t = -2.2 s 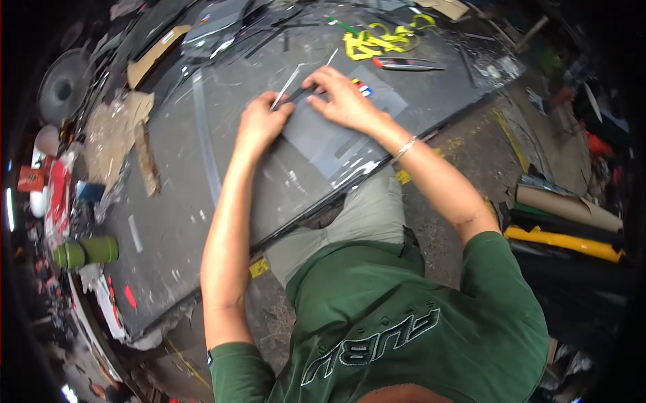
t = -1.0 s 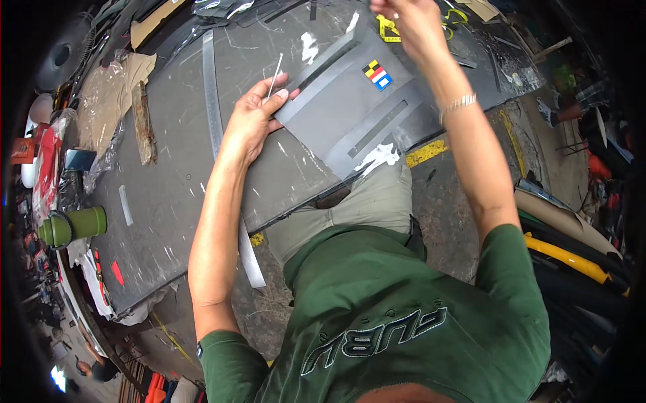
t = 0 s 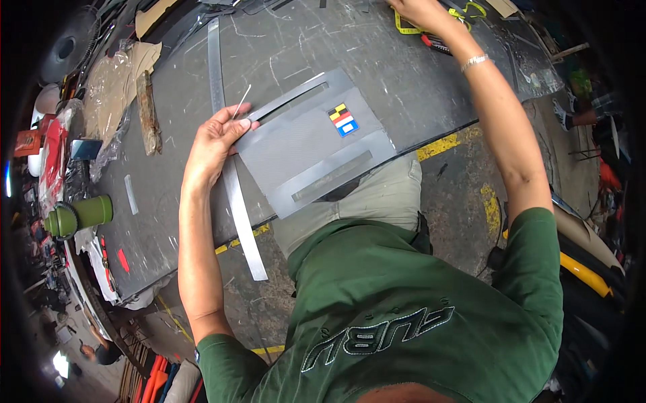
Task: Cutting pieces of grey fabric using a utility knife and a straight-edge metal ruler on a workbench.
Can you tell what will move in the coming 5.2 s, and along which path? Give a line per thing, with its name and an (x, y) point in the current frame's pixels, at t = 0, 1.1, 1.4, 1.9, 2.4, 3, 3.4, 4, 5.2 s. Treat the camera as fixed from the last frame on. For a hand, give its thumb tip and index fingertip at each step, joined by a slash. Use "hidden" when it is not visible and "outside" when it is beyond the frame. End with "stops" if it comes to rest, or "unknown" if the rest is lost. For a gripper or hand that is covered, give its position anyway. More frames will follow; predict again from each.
grey fabric panel with flag patch and slots: (313, 141) (352, 143) (418, 99) (485, 44) (509, 26) stops
grey fabric panel with flag patch: outside outside outside outside outside outside outside outside (275, 112)
long metal ruler: (222, 131) (222, 131) (222, 131) (222, 131) (222, 131) (222, 131) (222, 131) (222, 131) (204, 142)
red and silver utility knife: (440, 45) (440, 45) (440, 45) (440, 45) (440, 45) (446, 53) (487, 43) (551, 141) (461, 105)
thin white strip: (242, 102) (430, 113) hidden hidden hidden hidden hidden hidden hidden
left hand: (253, 122)/(252, 108) (258, 114)/(254, 99) (225, 151)/(221, 140) (212, 166)/(207, 158) (215, 157)/(209, 145) (220, 128)/(200, 114) outside outside (227, 251)/(205, 237)
right hand: (384, 2)/outside (418, 148)/(421, 119) (488, 70)/(483, 31) unknown

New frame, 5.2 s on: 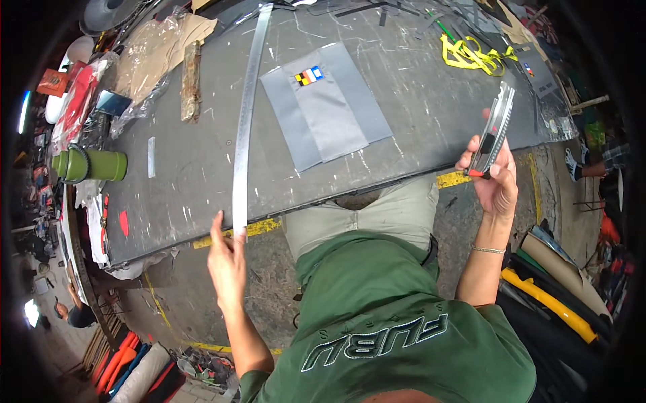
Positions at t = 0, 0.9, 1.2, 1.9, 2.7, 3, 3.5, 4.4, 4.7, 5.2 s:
grey fabric panel with flag patch: (325, 106) (325, 106) (336, 112) (348, 132) stops
long metal ruler: (243, 121) (325, 111) (362, 125) (366, 154) (388, 156) (390, 159) (387, 162) (385, 155) stops
red and silver utility knife: (492, 133) (387, 173) (447, 203) (431, 198) (442, 206) (436, 189) (434, 166) (435, 169) (434, 167) (432, 164)
left hand: (241, 233)/(222, 214) (325, 135)/(323, 121) (327, 111)/(301, 76) (349, 132)/(315, 89) (376, 114)/(356, 75) (377, 118)/(363, 79) (379, 122)/(356, 76) (380, 128)/(356, 76) (377, 123)/(352, 75) (376, 124)/(354, 75)
right hand: (497, 163)/(486, 123) (366, 206)/(376, 188) (425, 219)/(424, 194) (414, 212)/(407, 204) (426, 218)/(423, 206) (421, 203)/(417, 194) (418, 186)/(409, 187) (417, 186)/(410, 185) (415, 183)/(407, 188) (415, 179)/(408, 187)

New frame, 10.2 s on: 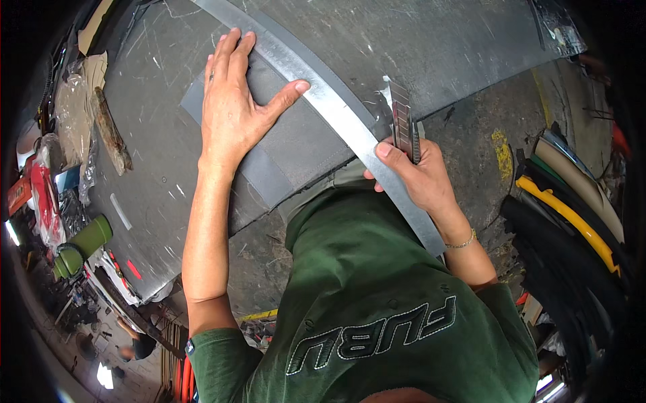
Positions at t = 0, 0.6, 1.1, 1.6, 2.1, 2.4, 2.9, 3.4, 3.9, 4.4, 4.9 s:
long metal ruler: (337, 114) (334, 112) (324, 97) (329, 100) (326, 100) (332, 106) (347, 124) (340, 119) (344, 118) (335, 114) (350, 127)
red and silver utility knife: (404, 125) (404, 126) (408, 133) (411, 135) (412, 134) (407, 124) (398, 116) (395, 115) (397, 119) (399, 90) (304, 47)
right hand: (381, 144)/(375, 156) (380, 146)/(375, 157) (383, 147)/(382, 160) (384, 149)/(383, 163) (385, 148)/(384, 161) (382, 146)/(377, 152) (377, 138)/(369, 143) (374, 139)/(366, 143) (376, 139)/(369, 144) (397, 114)/(401, 66) (333, 64)/(308, 27)

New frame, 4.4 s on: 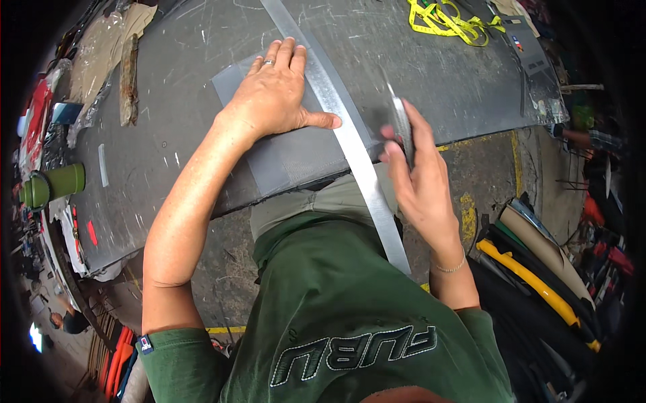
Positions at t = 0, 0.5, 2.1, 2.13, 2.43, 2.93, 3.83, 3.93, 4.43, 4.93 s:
long metal ruler: (344, 129) (353, 144) stops
red and silver utility knife: (400, 123) (336, 70) (375, 147) (375, 147) (380, 152) (474, 101) (352, 93) (352, 94) (352, 99) (350, 100)
right hand: (394, 141)/(406, 105) (353, 91)/(344, 55) (396, 176)/(384, 133) (396, 179)/(384, 135) (396, 182)/(390, 140) (456, 100)/(468, 70) (338, 14)/(322, 46) (337, 13)/(323, 46) (342, 13)/(327, 47) (324, 16)/(305, 32)

